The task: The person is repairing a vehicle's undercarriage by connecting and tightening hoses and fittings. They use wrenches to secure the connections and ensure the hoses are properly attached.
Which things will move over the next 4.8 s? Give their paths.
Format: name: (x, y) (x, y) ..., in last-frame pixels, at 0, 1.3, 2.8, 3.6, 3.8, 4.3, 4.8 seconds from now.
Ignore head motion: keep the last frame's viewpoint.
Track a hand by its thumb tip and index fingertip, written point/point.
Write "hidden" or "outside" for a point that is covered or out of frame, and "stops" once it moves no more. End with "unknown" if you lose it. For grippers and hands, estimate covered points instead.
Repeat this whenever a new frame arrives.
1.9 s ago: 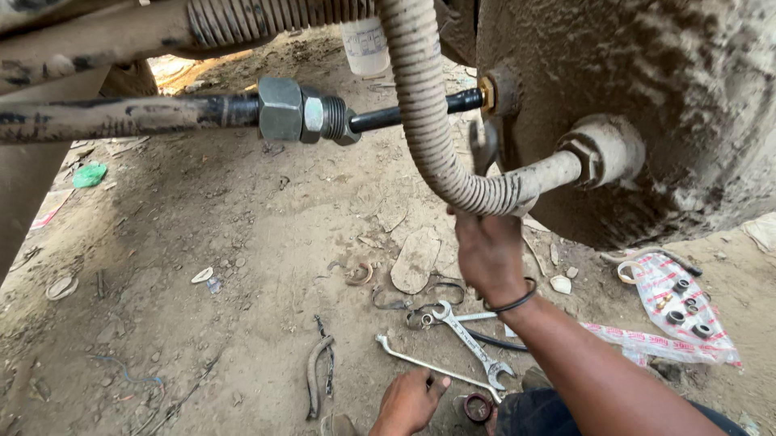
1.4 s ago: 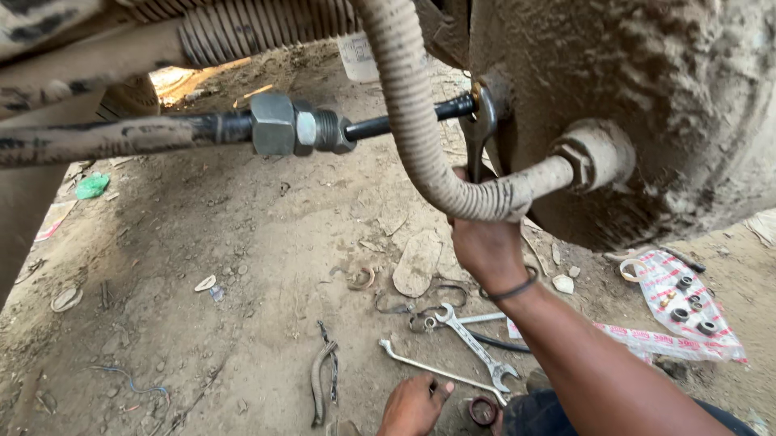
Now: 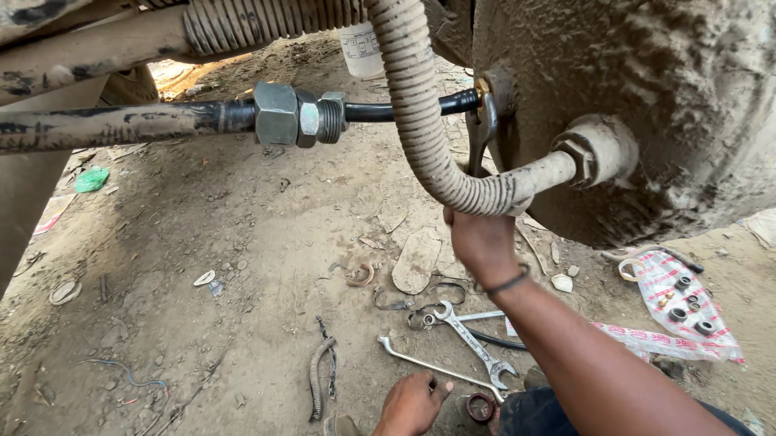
dark steel open-end wrench: (477, 167) (440, 160) (415, 136) (408, 172) (412, 158) (404, 137) (400, 203)
left hand: (452, 386)/(433, 392) (420, 368)/(403, 376) (401, 361)/(385, 365) (398, 372)/(382, 376) (401, 368)/(384, 372) (397, 361)/(380, 365) (390, 373)/(375, 375)
right hand: (454, 189)/(455, 189) (417, 181)/(415, 186) (356, 101)/(359, 103) (385, 185)/(381, 209) (388, 184)/(388, 202) (358, 128)/(362, 141) (371, 208)/(371, 239)

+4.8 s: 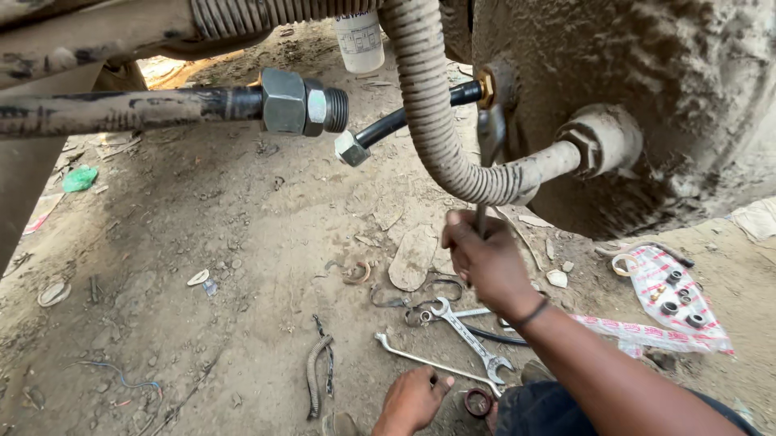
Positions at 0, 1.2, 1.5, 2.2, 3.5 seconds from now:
dark steel open-end wrench: (483, 208) (464, 145) (460, 147) (480, 166) (476, 147)
left hand: (452, 381)/(433, 384) (455, 383)/(434, 387) (445, 387)/(425, 394) (446, 387)/(427, 393) (497, 179)/(472, 112)
right hand: (453, 214)/(450, 246) (420, 150)/(424, 165) (416, 162)/(420, 184) (459, 205)/(471, 245) (455, 246)/(464, 233)

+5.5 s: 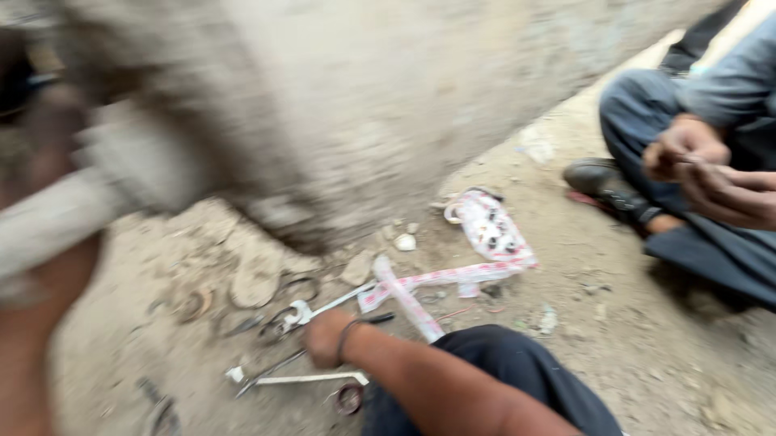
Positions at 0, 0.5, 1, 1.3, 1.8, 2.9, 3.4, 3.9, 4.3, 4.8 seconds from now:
dark steel open-end wrench: (279, 365) (302, 354) (266, 304) (225, 247) (212, 178) (205, 126) (201, 330) (207, 199) (199, 145) (191, 312)
right hand: (320, 358)/(321, 353) (323, 353)/(319, 343) (297, 338)/(301, 327) (227, 289)/(251, 294) (209, 281)/(193, 268) (197, 233)/(195, 187) outside (218, 311)/(204, 327) (198, 270)/(183, 254) (196, 418)/(203, 397)

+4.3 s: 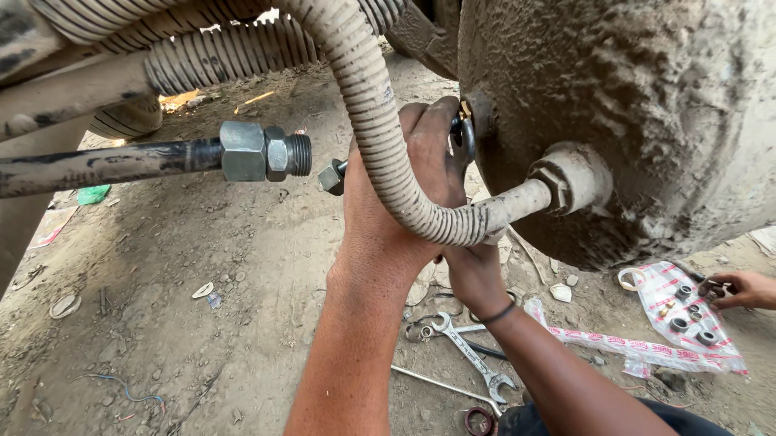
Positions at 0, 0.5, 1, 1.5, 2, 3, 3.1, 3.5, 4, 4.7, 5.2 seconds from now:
dark steel open-end wrench: (464, 172) (481, 248) (467, 247) (463, 196) (486, 252) (503, 260) (516, 253) (468, 238) (479, 254) (453, 273) (471, 236)
short black hose with brass fitting and steel nut: (394, 148) (389, 153) (392, 150) (391, 152) (383, 149) (381, 137) (377, 133) (379, 132) stops
left hand: (438, 158)/(438, 103) (428, 155)/(426, 103) (430, 155)/(423, 109) (440, 165)/(421, 104) (426, 138)/(417, 107) (408, 138)/(401, 133) (413, 131)/(411, 119) (403, 130)/(407, 117) (405, 126)/(408, 107) (444, 125)/(427, 102) (424, 140)/(434, 98)
right hand: (444, 241)/(438, 230) (477, 293)/(473, 290) (459, 302)/(451, 287) (448, 257)/(443, 269) (486, 303)/(475, 299) (521, 311)/(501, 306) (538, 334)/(494, 326) (461, 287)/(453, 281) (479, 305)/(468, 291) (453, 299)/(450, 304) (462, 284)/(456, 278)

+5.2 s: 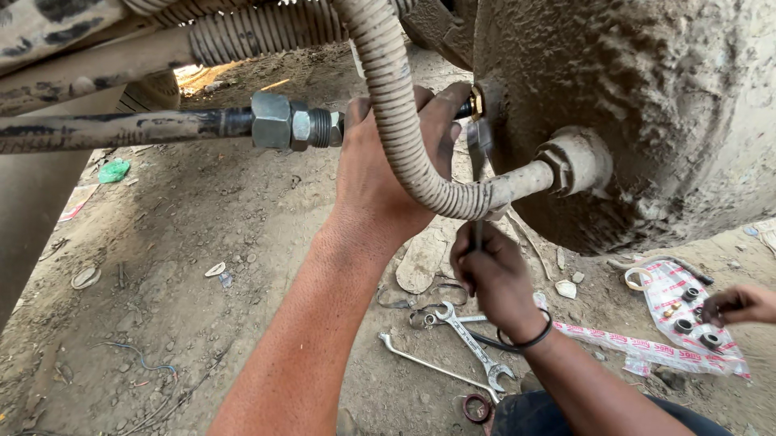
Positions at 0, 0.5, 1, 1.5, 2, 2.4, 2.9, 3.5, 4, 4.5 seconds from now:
dark steel open-end wrench: (479, 220) (531, 223) (479, 225) (533, 229) (470, 310) (474, 328) (461, 352) (448, 364) (447, 364) (438, 371)
short black hose with brass fitting and steel nut: (403, 116) (399, 125) (399, 123) (395, 129) (396, 123) (398, 121) (394, 110) (400, 98) (393, 111) (397, 108)
left hand: (442, 129)/(452, 92) (432, 136)/(442, 92) (436, 121)/(441, 87) (445, 125)/(430, 84) (439, 103)/(450, 88) (445, 86)/(452, 68) (430, 62)/(452, 53) (483, 95)/(458, 44) (466, 95)/(454, 38) (452, 58)/(465, 16)
right hand: (469, 264)/(463, 258) (542, 278)/(511, 268) (480, 270)/(470, 258) (553, 260)/(516, 257) (456, 288)/(450, 290) (453, 312)/(457, 318) (448, 354)/(447, 341) (451, 367)/(443, 356) stops

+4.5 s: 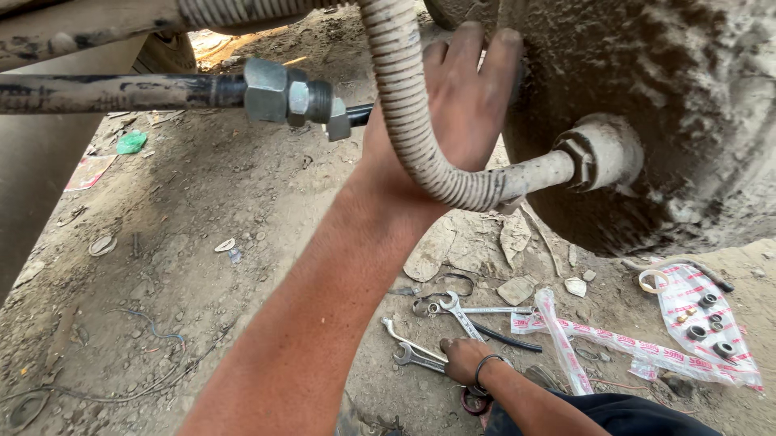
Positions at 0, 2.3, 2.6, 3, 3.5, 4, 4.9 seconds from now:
short black hose with brass fitting and steel nut: (415, 104) (412, 99) (403, 168) (394, 232) (419, 394) (407, 379) (392, 392)
left hand: (479, 52)/(497, 6) (479, 87)/(491, 31) unknown
right hand: (452, 362)/(449, 354) (450, 349)/(452, 341) (450, 350)/(451, 343) (437, 337)/(439, 328) (435, 373)/(431, 354) (427, 380)/(422, 354) (429, 386)/(429, 365)

